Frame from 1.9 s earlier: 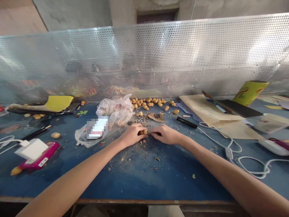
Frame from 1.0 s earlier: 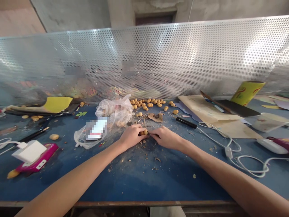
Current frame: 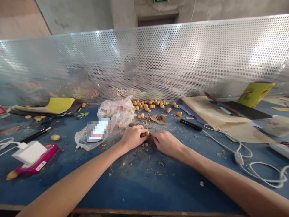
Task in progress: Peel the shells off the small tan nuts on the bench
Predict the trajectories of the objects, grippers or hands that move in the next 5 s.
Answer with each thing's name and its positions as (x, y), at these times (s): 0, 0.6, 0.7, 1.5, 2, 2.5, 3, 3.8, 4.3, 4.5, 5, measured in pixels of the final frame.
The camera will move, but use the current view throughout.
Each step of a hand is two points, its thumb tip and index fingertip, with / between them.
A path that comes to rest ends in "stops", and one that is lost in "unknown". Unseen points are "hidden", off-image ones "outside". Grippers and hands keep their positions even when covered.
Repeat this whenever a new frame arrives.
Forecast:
right hand: (154, 137)/(154, 142) (154, 137)/(155, 141) (155, 137)/(155, 141) (157, 135)/(155, 139) (158, 131)/(152, 133) (155, 134)/(149, 135) (154, 135)/(149, 136) (154, 135)/(151, 138) (153, 135)/(154, 136) (153, 135)/(154, 136) (156, 133)/(155, 136)

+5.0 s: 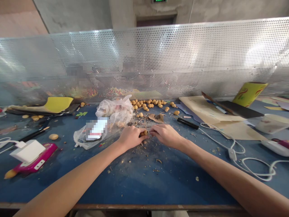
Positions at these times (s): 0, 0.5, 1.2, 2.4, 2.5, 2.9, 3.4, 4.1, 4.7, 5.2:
right hand: (154, 131)/(153, 134) (156, 132)/(152, 134) (154, 131)/(148, 126) (156, 132)/(146, 119) stops

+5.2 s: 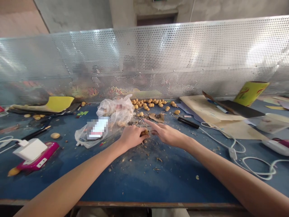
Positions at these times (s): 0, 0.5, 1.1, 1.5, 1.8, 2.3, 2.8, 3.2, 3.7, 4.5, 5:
right hand: (155, 132)/(146, 120) (153, 132)/(145, 120) (154, 132)/(145, 120) (155, 131)/(147, 117) stops

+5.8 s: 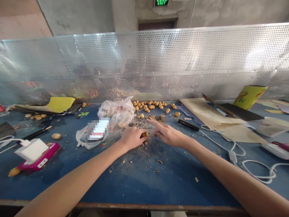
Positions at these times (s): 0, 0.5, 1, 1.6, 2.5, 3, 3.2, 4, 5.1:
left hand: (149, 137)/(144, 136) (149, 137)/(144, 136) (149, 137)/(144, 135) (149, 134)/(150, 129) (148, 137)/(149, 132) (146, 136)/(149, 133) (147, 137)/(148, 134) stops
right hand: (156, 133)/(148, 119) (154, 134)/(147, 120) (153, 134)/(145, 122) (154, 131)/(147, 128) (153, 135)/(151, 136) (154, 136)/(153, 138) (152, 135)/(151, 138) (153, 135)/(152, 138) (156, 136)/(154, 138)

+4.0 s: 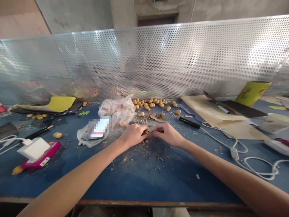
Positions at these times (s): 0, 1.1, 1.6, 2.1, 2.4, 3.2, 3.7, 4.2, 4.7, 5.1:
right hand: (154, 133)/(153, 136) (156, 134)/(155, 136) (156, 134)/(155, 136) (156, 133)/(155, 137) (155, 133)/(155, 135) (155, 133)/(152, 134) (156, 130)/(153, 130) (153, 129)/(151, 128) (155, 126)/(152, 126) (153, 128)/(150, 128)

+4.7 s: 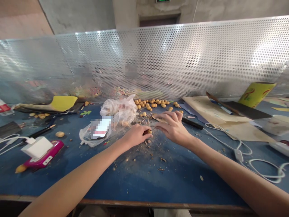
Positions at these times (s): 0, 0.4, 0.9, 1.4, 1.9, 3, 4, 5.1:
right hand: (158, 127)/(154, 126) (156, 128)/(153, 128) (156, 128)/(154, 129) (155, 128)/(154, 130) (156, 128)/(154, 130) (156, 128)/(154, 130) (155, 130)/(154, 130) (156, 133)/(153, 133)

